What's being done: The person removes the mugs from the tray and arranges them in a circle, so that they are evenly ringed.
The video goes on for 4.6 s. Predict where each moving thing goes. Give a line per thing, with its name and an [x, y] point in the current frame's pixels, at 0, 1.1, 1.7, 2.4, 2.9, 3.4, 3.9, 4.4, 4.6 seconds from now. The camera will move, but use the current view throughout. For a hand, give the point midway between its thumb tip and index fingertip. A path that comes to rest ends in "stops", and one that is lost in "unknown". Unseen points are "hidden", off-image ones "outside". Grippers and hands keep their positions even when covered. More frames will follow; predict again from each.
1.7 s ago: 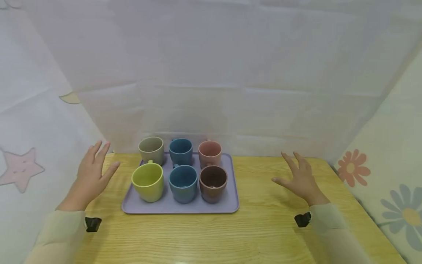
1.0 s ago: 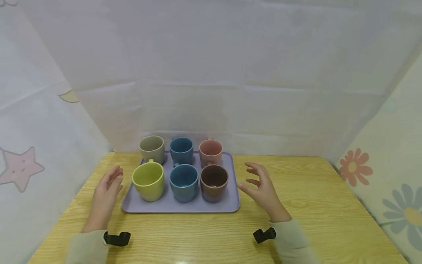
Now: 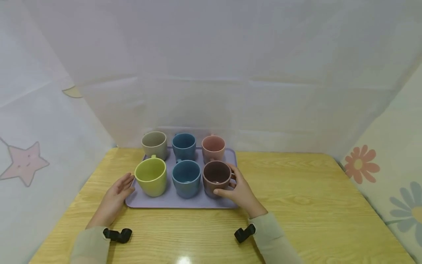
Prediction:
brown mug: [217, 179] [218, 178] [224, 179] [249, 166] [267, 161] [287, 159] [303, 155] [314, 157] [313, 156]
right hand: [214, 177] [214, 176] [220, 176] [247, 164] [266, 159] [285, 157] [301, 152] [313, 153] [313, 152]

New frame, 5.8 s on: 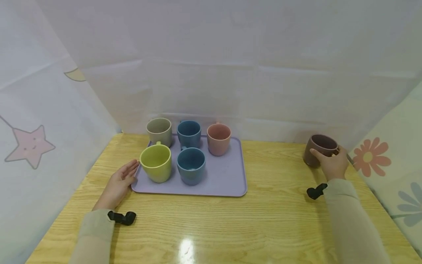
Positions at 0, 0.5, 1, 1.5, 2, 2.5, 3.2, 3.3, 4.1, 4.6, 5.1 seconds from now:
right hand: [320, 147] [318, 146] [317, 147] [314, 155] [284, 151] [245, 147] [222, 142] [221, 141] [214, 136] [214, 136] [218, 139]

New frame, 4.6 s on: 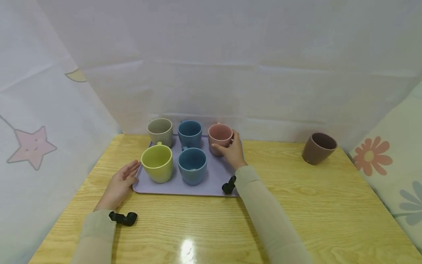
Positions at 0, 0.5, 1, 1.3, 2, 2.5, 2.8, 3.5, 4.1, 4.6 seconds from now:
pink mug: [220, 139] [223, 140] [233, 143] [242, 146] [270, 146] [284, 146] [290, 148] [298, 152] stops
right hand: [215, 136] [219, 139] [229, 140] [238, 142] [268, 144] [282, 144] [288, 145] [295, 149] [302, 140] [265, 139]

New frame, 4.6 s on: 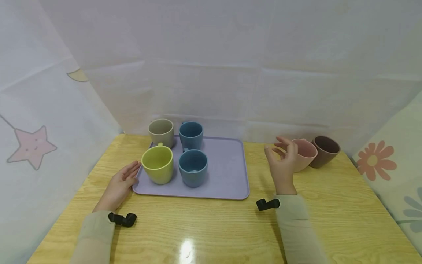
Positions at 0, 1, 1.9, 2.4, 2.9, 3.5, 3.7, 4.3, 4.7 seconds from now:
right hand: [267, 142] [198, 165] [190, 166] [190, 167] [195, 165] [189, 163] [187, 160] [187, 160] [195, 163]

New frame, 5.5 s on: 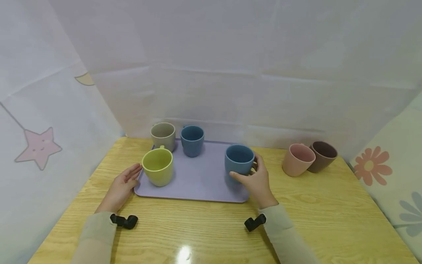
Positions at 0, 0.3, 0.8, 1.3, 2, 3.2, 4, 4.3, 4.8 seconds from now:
blue mug: [239, 164] [253, 165] [273, 169] [283, 171] [286, 174] stops
right hand: [234, 162] [249, 164] [269, 167] [279, 170] [283, 174] [300, 165] [254, 170] [230, 168] [205, 151]

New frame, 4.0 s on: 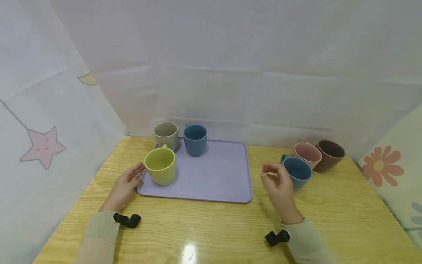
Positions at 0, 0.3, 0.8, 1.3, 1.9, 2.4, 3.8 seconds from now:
blue mug: [195, 140] [195, 140] [195, 140] [195, 140] [195, 140] [196, 141] [204, 151]
right hand: [258, 170] [233, 167] [208, 150] [199, 136] [192, 133] [193, 135] [199, 146]

